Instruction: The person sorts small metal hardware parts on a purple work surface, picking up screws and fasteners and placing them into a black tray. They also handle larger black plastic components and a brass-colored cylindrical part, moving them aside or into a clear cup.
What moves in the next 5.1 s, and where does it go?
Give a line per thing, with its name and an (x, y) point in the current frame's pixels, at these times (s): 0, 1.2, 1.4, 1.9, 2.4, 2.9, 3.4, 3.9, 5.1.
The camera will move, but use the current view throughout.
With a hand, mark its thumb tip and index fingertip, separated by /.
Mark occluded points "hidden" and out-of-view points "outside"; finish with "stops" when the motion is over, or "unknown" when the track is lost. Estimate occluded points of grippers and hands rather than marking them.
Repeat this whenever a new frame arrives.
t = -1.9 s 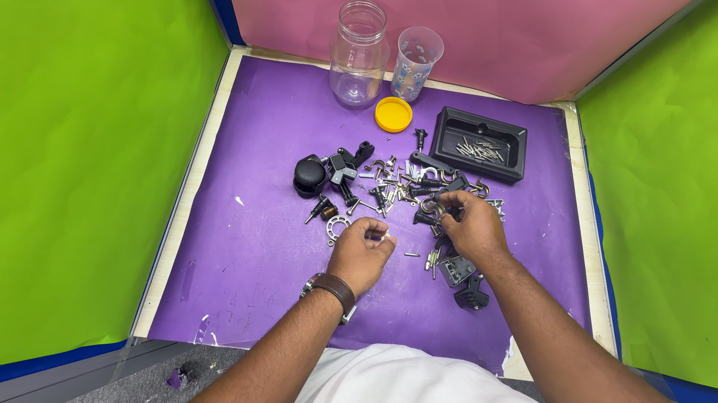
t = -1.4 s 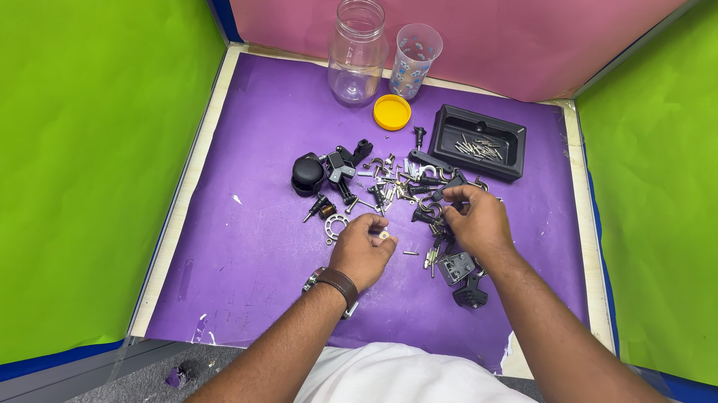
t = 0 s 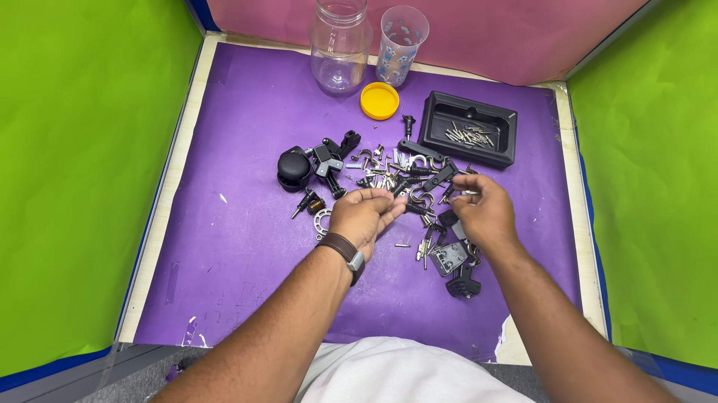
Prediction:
black thumb screw: hidden (427, 189) (434, 187) (435, 186) (455, 202) stops
flat black plastic bar: (440, 177) hidden hidden hidden hidden (427, 168) (438, 177) (428, 198) (428, 198)
left hand: (389, 197)/(389, 194) (381, 207)/(373, 192) (383, 211)/(376, 195) (393, 264)/(389, 218) (380, 272)/(389, 222) (376, 271)/(387, 216) (371, 238)/(381, 190) (384, 281)/(373, 202) (371, 274)/(366, 234)
right hand: (455, 205)/(458, 183) (418, 205)/(422, 189) (435, 202)/(436, 179) (434, 194)/(441, 182) (469, 168)/(469, 164) (424, 182)/(428, 161) (434, 186)/(433, 171) (407, 268)/(435, 208) (432, 260)/(428, 238)

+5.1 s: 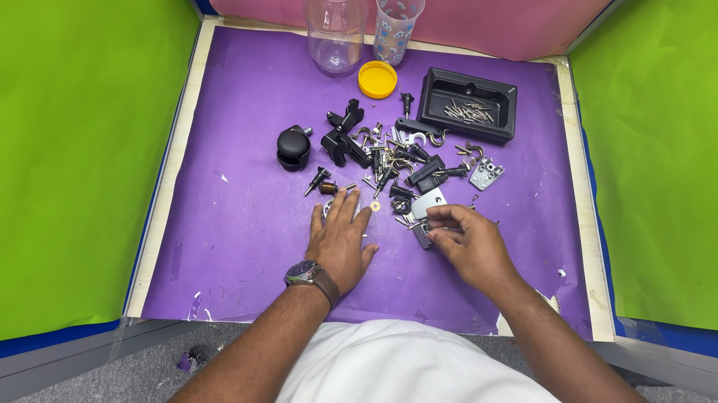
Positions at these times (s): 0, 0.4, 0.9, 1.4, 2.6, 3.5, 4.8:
black thumb screw: (402, 193) (402, 193) (404, 202) (448, 185) hidden (421, 103) outside
left hand: (371, 249)/(365, 210) (370, 249)/(363, 208) (370, 250)/(364, 208) (376, 258)/(366, 208) (377, 259)/(367, 206) (377, 263)/(369, 208) (379, 248)/(369, 195)
right hand: (432, 234)/(428, 212) (406, 222)/(402, 190) (406, 216)/(407, 196) (450, 189)/(456, 171) (411, 174)/(402, 171) (436, 103)/(427, 104) outside

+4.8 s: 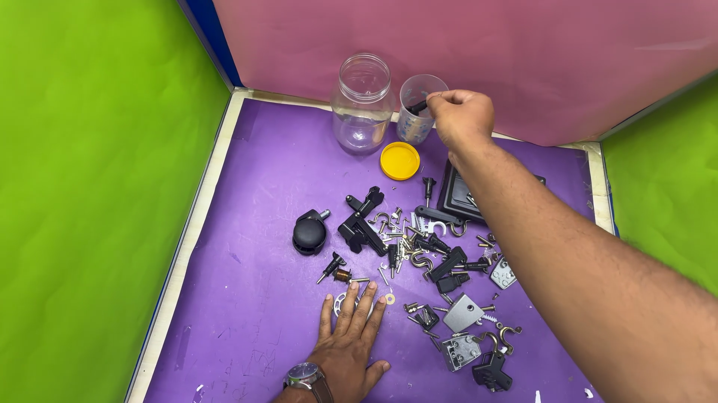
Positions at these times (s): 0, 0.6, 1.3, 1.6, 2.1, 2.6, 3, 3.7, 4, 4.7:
clear patterned plastic cup: (418, 110) (418, 110) (418, 110) (418, 110) (422, 117) (414, 152) (411, 168) (414, 176) (416, 175) (407, 173)
yellow jar lid: (399, 160) (399, 160) (399, 160) (399, 160) (399, 160) (392, 207) (385, 222) (377, 230) stops
black jointed plastic mount: (360, 223) (360, 223) (360, 223) (360, 223) (360, 223) (356, 236) (348, 243) (340, 248) stops
left hand: (387, 366)/(379, 300) (383, 358)/(382, 299) (376, 328)/(378, 273) (365, 324)/(372, 268) (373, 325)/(374, 271) (373, 326)/(373, 272) (373, 331)/(373, 276) (371, 336)/(373, 285) stops
right hand: (432, 98)/(430, 102) (431, 110)/(435, 95) (436, 117)/(437, 102) (448, 159)/(451, 145) (419, 146)/(425, 130) (416, 176)/(422, 172) (413, 194)/(419, 187) (418, 241)/(438, 193) (419, 248)/(438, 194) (449, 278)/(464, 234)

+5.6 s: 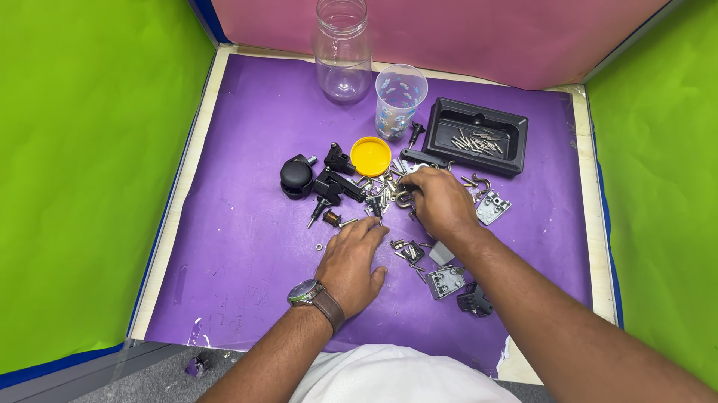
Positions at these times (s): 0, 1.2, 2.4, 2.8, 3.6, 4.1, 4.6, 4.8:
black thumb screw: hidden (425, 187) (425, 96) (427, 109) (427, 118) hidden hidden hidden
black thumb screw: hidden hidden (369, 229) (369, 231) (369, 230) (374, 231) (386, 210) (396, 209)
left hand: (380, 271)/(385, 228) (389, 256)/(385, 221) (376, 232)/(375, 218) (384, 235)/(382, 225) (383, 236)/(379, 221) (376, 235)/(376, 219) (381, 212)/(378, 203) (385, 207)/(381, 199)
right hand: (416, 196)/(404, 182) (422, 198)/(428, 186) (428, 109)/(428, 95) (405, 126)/(411, 93) (411, 125)/(417, 106) (431, 109)/(427, 94) (399, 210)/(397, 197) (397, 221)/(392, 216)

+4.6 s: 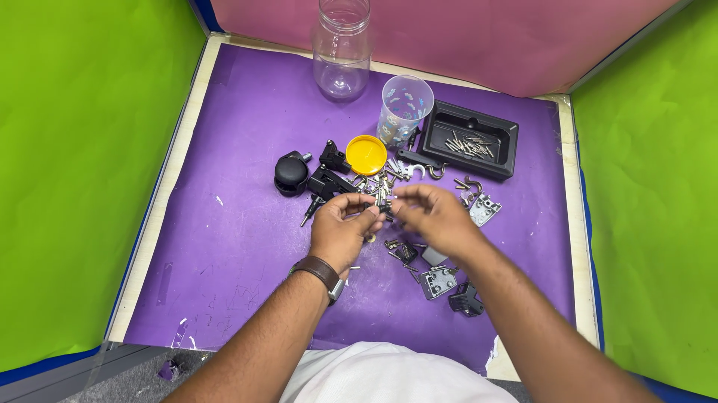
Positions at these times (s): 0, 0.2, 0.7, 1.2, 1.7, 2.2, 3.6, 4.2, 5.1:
black thumb screw: (381, 208) (392, 207) (415, 141) (416, 102) hidden hidden hidden hidden hidden
black thumb screw: (366, 204) (366, 204) (366, 204) (366, 204) (366, 204) (366, 204) (372, 225) (372, 221) (371, 231)
left hand: (376, 210)/(373, 201) (381, 205)/(376, 197) (376, 211)/(374, 204) (377, 219)/(375, 211) (375, 220)/(368, 206) (379, 233)/(371, 213) (370, 241)/(366, 218) (373, 224)/(372, 216) (361, 217)/(362, 219)
right hand: (394, 208)/(392, 196) (392, 219)/(386, 214) (434, 147)/(424, 138) (430, 101)/(424, 102) (464, 149)/(460, 142) (434, 238)/(437, 223) (384, 239)/(384, 232) (380, 235)/(380, 224) (392, 240)/(393, 236)

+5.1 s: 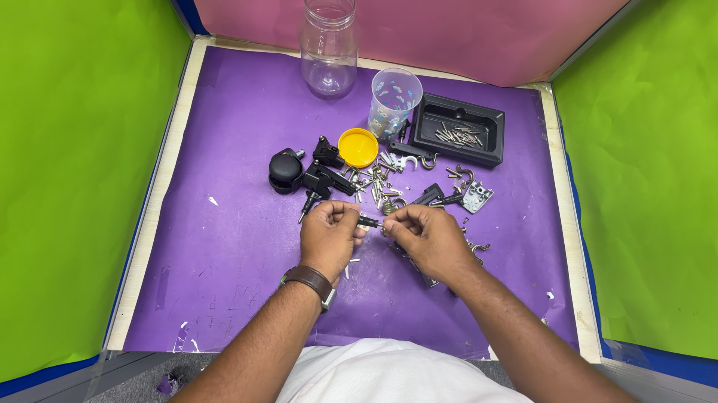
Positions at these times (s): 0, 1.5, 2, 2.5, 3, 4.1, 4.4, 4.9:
black thumb screw: (368, 222) (391, 187) (403, 91) hidden hidden hidden hidden hidden
black thumb screw: (403, 131) (403, 131) (403, 131) (403, 131) (403, 131) (403, 131) (401, 134) (393, 173)
left hand: (357, 208)/(358, 210) (363, 215)/(366, 216) (379, 238)/(372, 226) (377, 237)/(372, 227) (373, 238)/(360, 218) (381, 249)/(358, 214) stops
right hand: (389, 228)/(389, 226) (406, 194)/(400, 196) (414, 101)/(417, 99) (429, 102)/(428, 99) (461, 203)/(460, 195) (403, 194)/(406, 176) (400, 169)/(405, 129) (397, 196)/(397, 164)

